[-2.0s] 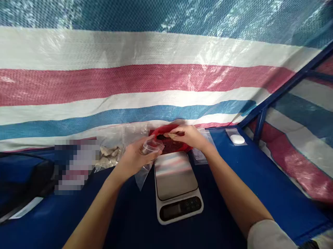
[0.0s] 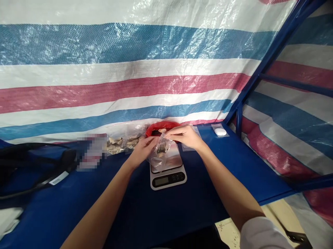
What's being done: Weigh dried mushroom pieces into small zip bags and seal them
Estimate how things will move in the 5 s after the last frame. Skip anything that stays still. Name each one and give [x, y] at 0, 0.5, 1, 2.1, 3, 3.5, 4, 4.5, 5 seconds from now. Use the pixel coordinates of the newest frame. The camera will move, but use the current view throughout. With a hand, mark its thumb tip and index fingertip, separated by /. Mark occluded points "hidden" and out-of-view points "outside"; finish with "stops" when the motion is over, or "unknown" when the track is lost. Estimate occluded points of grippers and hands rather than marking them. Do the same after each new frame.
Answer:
clear zip bag with mushroom pieces: [161, 149] [164, 150] [166, 153] [165, 152] [165, 152] [166, 154] [167, 154] [162, 155] [160, 151]
left hand: [160, 138]/[164, 140] [162, 138]/[162, 139] [165, 156]/[165, 144] [145, 167]/[144, 155] [145, 167]/[144, 155] [152, 157]/[154, 147] [158, 157]/[161, 149] [165, 140]/[168, 139] [159, 134]/[158, 139]
right hand: [167, 139]/[164, 137] [170, 144]/[167, 142] [175, 145]/[174, 143] [189, 157]/[186, 148] [189, 156]/[186, 148] [181, 146]/[180, 139] [178, 148]/[177, 143] [171, 146]/[168, 143] [172, 139]/[171, 134]

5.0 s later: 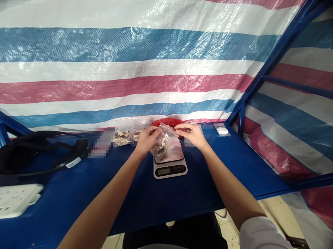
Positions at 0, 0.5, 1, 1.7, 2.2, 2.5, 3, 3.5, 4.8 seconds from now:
clear zip bag with mushroom pieces: [164, 143] [169, 145] [169, 145] [168, 147] [168, 147] [168, 148] [168, 148] [168, 149] [168, 152]
left hand: [164, 128]/[162, 132] [168, 129]/[167, 134] [165, 131]/[163, 135] [161, 134]/[160, 135] [161, 134]/[160, 135] [162, 134]/[160, 136] [162, 135]/[161, 136] [163, 135]/[162, 136] [166, 137]/[165, 137]
right hand: [175, 133]/[174, 128] [176, 129]/[174, 131] [176, 129]/[176, 132] [177, 132]/[176, 135] [176, 132]/[175, 136] [176, 132]/[175, 137] [175, 133]/[175, 135] [174, 134]/[173, 137] [171, 137]/[171, 139]

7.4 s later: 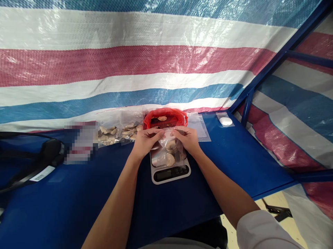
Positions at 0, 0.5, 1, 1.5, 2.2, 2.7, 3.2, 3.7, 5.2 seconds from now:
clear zip bag with mushroom pieces: [167, 149] [167, 149] [166, 147] [167, 147] [167, 147] [167, 145] [152, 138] [128, 122] [128, 126]
left hand: [166, 133]/[165, 134] [166, 132]/[165, 135] [166, 131]/[165, 130] [163, 131]/[164, 133] [166, 132]/[165, 135] [162, 129]/[162, 137] [134, 128]/[137, 128] [110, 130]/[111, 124] [109, 128]/[114, 121]
right hand: [171, 131]/[171, 133] [172, 130]/[172, 135] [176, 128]/[174, 130] [173, 130]/[172, 131] [175, 130]/[173, 130] [177, 129]/[175, 129] [156, 127]/[155, 125] [129, 110]/[131, 110] [124, 128]/[120, 122]

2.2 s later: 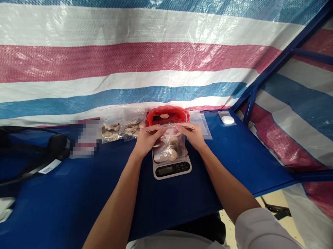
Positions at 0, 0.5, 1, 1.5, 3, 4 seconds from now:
clear zip bag with mushroom pieces: [169, 144] [168, 142] [154, 135] [131, 119] [131, 122] [133, 123]
left hand: [168, 129]/[167, 132] [165, 126]/[164, 133] [137, 124]/[140, 125] [113, 126]/[115, 120] [113, 124]/[117, 117] [146, 151]/[145, 141]
right hand: [177, 127]/[175, 128] [179, 126]/[177, 126] [158, 124]/[157, 122] [132, 107]/[134, 107] [127, 124]/[123, 118] [190, 138]/[187, 130]

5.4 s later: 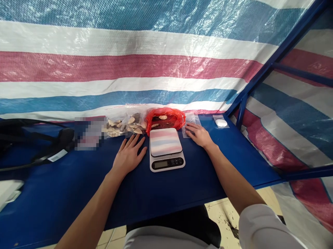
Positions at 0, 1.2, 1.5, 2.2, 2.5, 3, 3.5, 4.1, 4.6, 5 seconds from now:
clear zip bag: [192, 123] [182, 135] [169, 138] [153, 127] [148, 140] [154, 134] [152, 137] [154, 135] [155, 136] [157, 135]
left hand: [145, 148]/[145, 137] [154, 129]/[157, 128] [163, 126]/[165, 122] [147, 119]/[148, 117] [150, 122]/[150, 123] [150, 118]/[150, 115] [151, 115]/[151, 127] [157, 120]/[155, 127] [160, 121]/[158, 129] [156, 124]/[154, 129]
right hand: [187, 131]/[184, 128] [189, 132]/[184, 133] [178, 131]/[173, 132] [169, 115]/[163, 117] [153, 117]/[151, 114] [160, 117]/[159, 118] [156, 121]/[155, 121] [157, 122]/[156, 124] [158, 126]/[156, 127] [161, 124]/[160, 126]

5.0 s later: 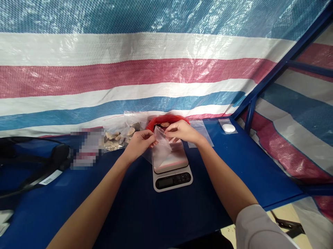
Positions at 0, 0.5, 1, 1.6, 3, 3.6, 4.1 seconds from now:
clear zip bag: [160, 148] [164, 146] [163, 144] [160, 145] [154, 140] stops
left hand: [159, 137]/[156, 142] [168, 142]/[160, 124] [169, 146]/[156, 123] [167, 144]/[158, 126] [162, 135]/[156, 124] stops
right hand: [165, 136]/[164, 137] [166, 135]/[164, 137] [166, 136]/[164, 137] [165, 134]/[162, 135] [163, 123]/[164, 125] [164, 126]/[164, 126] [163, 127]/[164, 129]

